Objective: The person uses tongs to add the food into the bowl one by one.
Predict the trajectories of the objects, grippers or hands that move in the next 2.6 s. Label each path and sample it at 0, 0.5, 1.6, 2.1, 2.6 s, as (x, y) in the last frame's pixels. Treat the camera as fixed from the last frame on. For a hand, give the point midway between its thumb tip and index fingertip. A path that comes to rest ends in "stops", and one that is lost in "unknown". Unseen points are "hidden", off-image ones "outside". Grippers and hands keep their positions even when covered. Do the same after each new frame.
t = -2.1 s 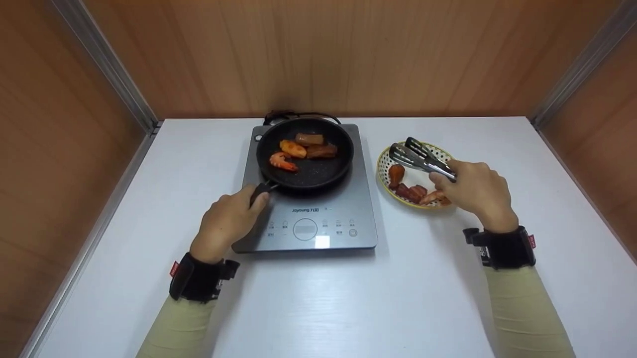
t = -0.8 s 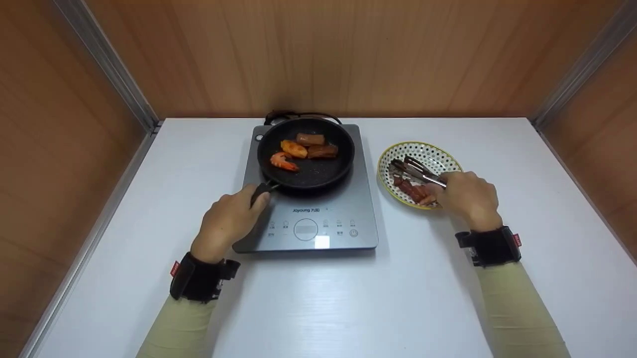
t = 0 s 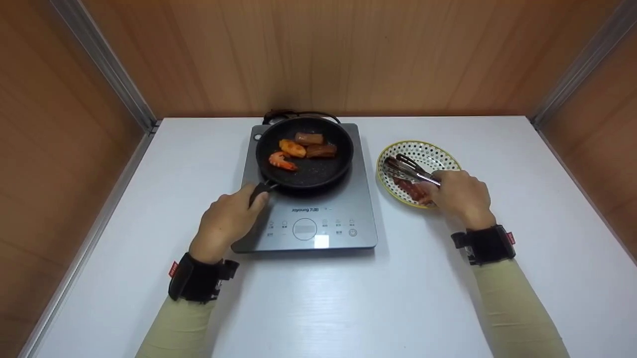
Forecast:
brown chicken drumstick: (392, 169) (391, 167) (392, 166) (391, 159) (390, 147)
right hand: (422, 183) (418, 182) (421, 181) (424, 177) (423, 169)

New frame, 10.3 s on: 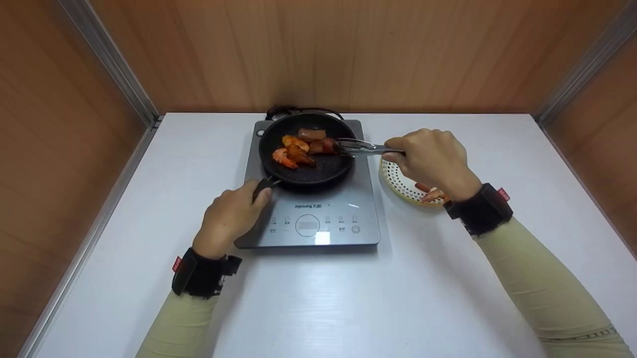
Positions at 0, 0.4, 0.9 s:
metal tongs: (367, 148) (352, 147) (349, 148)
dark red meat strip: (331, 146) (320, 148) (319, 152)
right hand: (383, 157) (368, 155) (365, 155)

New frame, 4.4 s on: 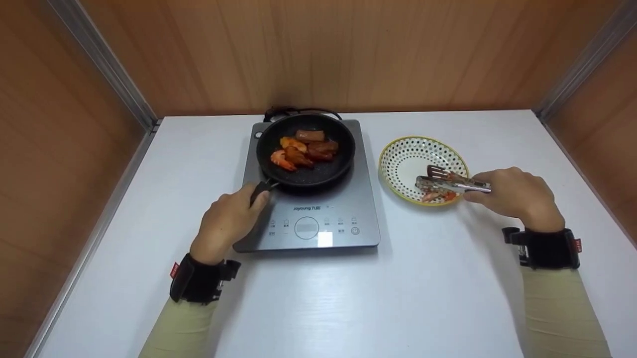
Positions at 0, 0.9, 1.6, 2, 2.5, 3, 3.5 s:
metal tongs: (454, 182) (450, 178) (449, 176) (449, 177) (445, 179) (442, 178) (439, 175)
small pork belly chunk: (426, 184) (424, 178) (420, 177) (419, 177) (419, 177) (410, 170) (410, 170)
right hand: (462, 190) (458, 185) (458, 182) (456, 183) (453, 185) stops

